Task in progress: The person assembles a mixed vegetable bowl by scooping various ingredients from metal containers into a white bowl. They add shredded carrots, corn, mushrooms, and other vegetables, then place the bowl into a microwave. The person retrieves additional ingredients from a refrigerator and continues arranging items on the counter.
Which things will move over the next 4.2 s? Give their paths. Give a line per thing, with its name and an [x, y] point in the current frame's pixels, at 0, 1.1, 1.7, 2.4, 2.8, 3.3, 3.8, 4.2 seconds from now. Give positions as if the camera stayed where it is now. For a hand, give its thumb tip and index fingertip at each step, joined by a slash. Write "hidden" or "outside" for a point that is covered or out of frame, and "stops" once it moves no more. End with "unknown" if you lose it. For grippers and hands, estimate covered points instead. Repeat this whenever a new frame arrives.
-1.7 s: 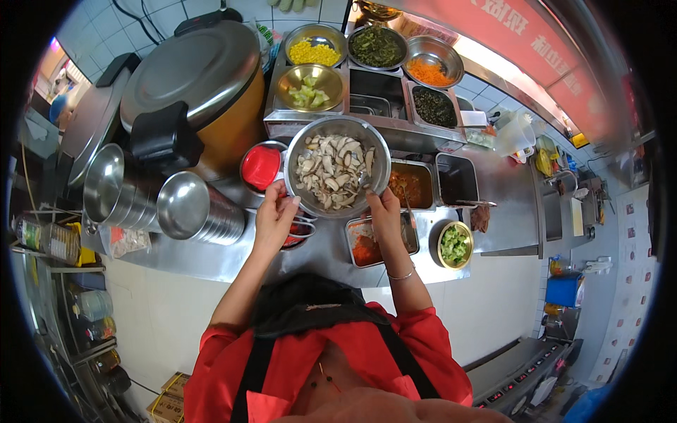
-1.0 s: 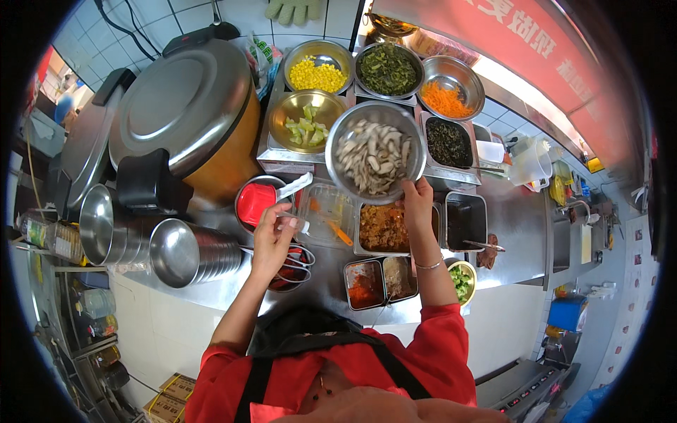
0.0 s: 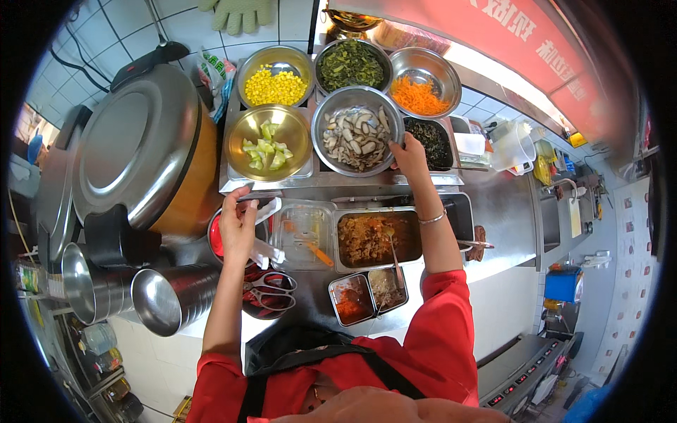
left hand: [255, 204]/[247, 191] [346, 207]/[349, 180] stops
right hand: [392, 143]/[393, 139] [361, 123]/[345, 116] [345, 140]/[334, 140] [339, 130]/[331, 132] [361, 125]/[348, 123] [371, 139]/[364, 139] [374, 122]/[368, 118] [376, 130]/[374, 128]

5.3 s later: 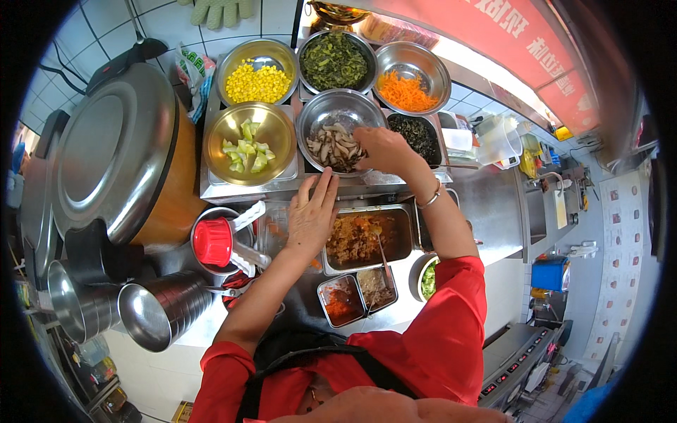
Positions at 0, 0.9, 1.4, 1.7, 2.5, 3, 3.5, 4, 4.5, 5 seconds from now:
steel bowl of sliced mushrooms: [341, 132] [341, 132] [341, 132] [341, 132] [341, 132] [341, 132] [341, 132] [341, 132] [341, 128] [402, 91]
gold bowl of pale green vegetable chunks: [251, 144] [251, 144] [251, 144] [251, 144] [251, 144] [251, 144] [251, 144] [251, 144] [248, 145] [330, 126]
right hand: [364, 157]/[360, 139] [350, 150]/[348, 146] [379, 170]/[393, 180] [329, 282]/[343, 290] [338, 355]/[346, 364] [341, 349]/[349, 358] [362, 324]/[369, 331] [376, 195]/[387, 182] [379, 133]/[386, 137] [432, 119]/[435, 122]

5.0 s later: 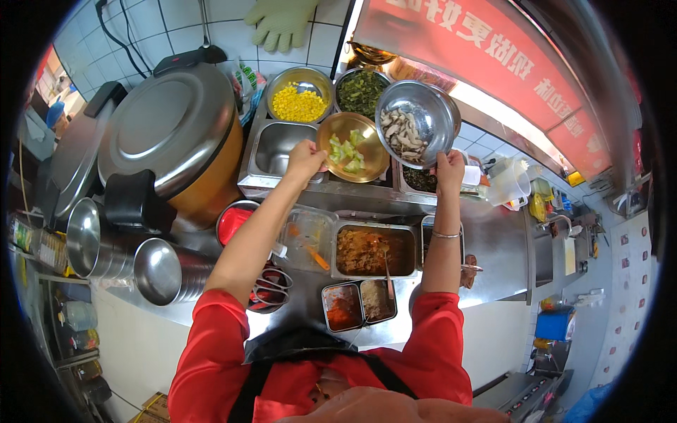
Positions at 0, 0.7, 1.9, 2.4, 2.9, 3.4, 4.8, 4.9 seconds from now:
steel bowl of sliced mushrooms: [415, 124] [356, 116] [292, 144] stops
gold bowl of pale green vegetable chunks: [353, 147] [363, 169] [360, 158] stops
metal bowl of corn kernels: [299, 96] [299, 96] [301, 93] [300, 94] [300, 81] [335, 82] [368, 98] [368, 98]
steel bowl of chopped dark leafy greens: [363, 93] [363, 93] [366, 99] [368, 100] [379, 90] [394, 83] [303, 82] [301, 83]
left hand: [326, 152]/[320, 152] [336, 157]/[325, 157] [267, 91]/[262, 85] [263, 92]/[261, 88] [265, 81]/[260, 80] [302, 77]/[297, 76] [292, 102]/[293, 100] [293, 104]/[294, 103]
right hand: [439, 150]/[442, 152] [391, 136]/[397, 141] [399, 111]/[408, 110] [397, 104]/[405, 106] [409, 100]/[413, 103] [423, 101]/[423, 106] [335, 79]/[343, 77] [331, 80]/[339, 78]

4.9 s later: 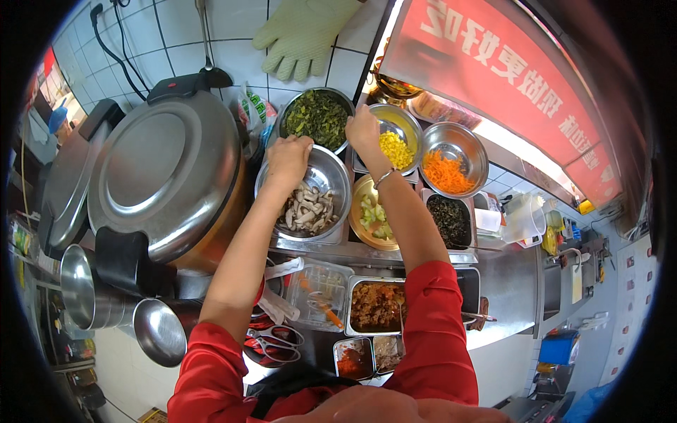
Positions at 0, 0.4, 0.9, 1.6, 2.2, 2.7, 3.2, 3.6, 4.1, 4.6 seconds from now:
small steel pan of red chili sauce: [353, 357] [353, 357] [353, 357] [353, 357] [353, 357] [353, 357] [353, 357] [353, 357] [375, 356] [374, 356]
small steel pan of minced garlic: [388, 352] [388, 352] [388, 352] [388, 352] [388, 352] [388, 352] [388, 352] [388, 346] [408, 351] [408, 353]
left hand: [309, 146]/[310, 144] [309, 146]/[311, 143] [297, 143]/[293, 129] [299, 251]/[312, 231] [291, 393]/[298, 388] [303, 398]/[300, 397] [299, 397]/[297, 393] [318, 378]/[319, 359] [349, 354]/[342, 337] [311, 306]/[309, 309]
right hand: [351, 116]/[360, 113] [351, 120]/[358, 120] [356, 146]/[361, 146] [331, 288]/[329, 277] [339, 384]/[342, 374] [335, 395]/[338, 389] [355, 390]/[359, 386] [381, 365]/[376, 362] [398, 362]/[395, 362] [418, 370]/[419, 366]

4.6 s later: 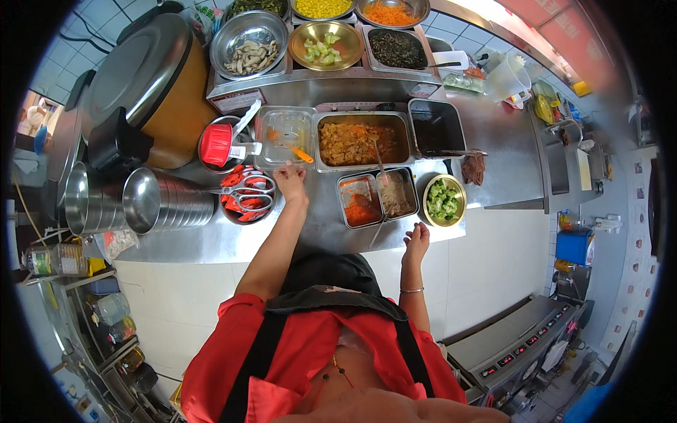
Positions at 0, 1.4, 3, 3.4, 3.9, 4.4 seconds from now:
left hand: [288, 161]/[287, 166] [298, 158]/[296, 162] [295, 161]/[293, 161] [295, 162]/[295, 163] [298, 167]/[299, 172] [343, 218]/[335, 203]
right hand: [418, 225]/[418, 222] [419, 157]/[418, 161] [417, 155]/[414, 162] [413, 151]/[408, 157] [417, 165]/[411, 165] [403, 218]/[409, 208]

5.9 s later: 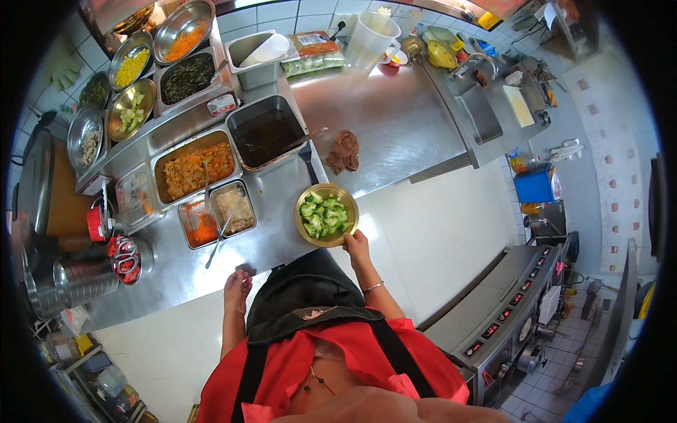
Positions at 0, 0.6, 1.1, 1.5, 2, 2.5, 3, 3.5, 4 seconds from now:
gold bowl of broccoli: [326, 215] [395, 135] [384, 139] [351, 114] [315, 81] [312, 59] [311, 57] [314, 49] [292, 53]
steel pan holding stacked white cups: [255, 58] [255, 58] [255, 58] [255, 58] [255, 58] [254, 39] [250, 40] [240, 47] [269, 16]
left hand: [240, 272]/[242, 270] [337, 217]/[336, 215] [352, 217]/[351, 215] [335, 249]/[332, 246] [298, 105]/[283, 104] [238, 46]/[236, 59] [241, 37]/[235, 57] [237, 60]/[239, 63] [295, 88]/[295, 89]
right hand: [345, 233]/[342, 232] [399, 164]/[396, 163] [387, 158]/[384, 156] [355, 128]/[353, 127] [317, 104]/[315, 103] [315, 98]/[313, 99] [314, 101]/[312, 101] [315, 102]/[313, 103] [301, 103]/[299, 107]

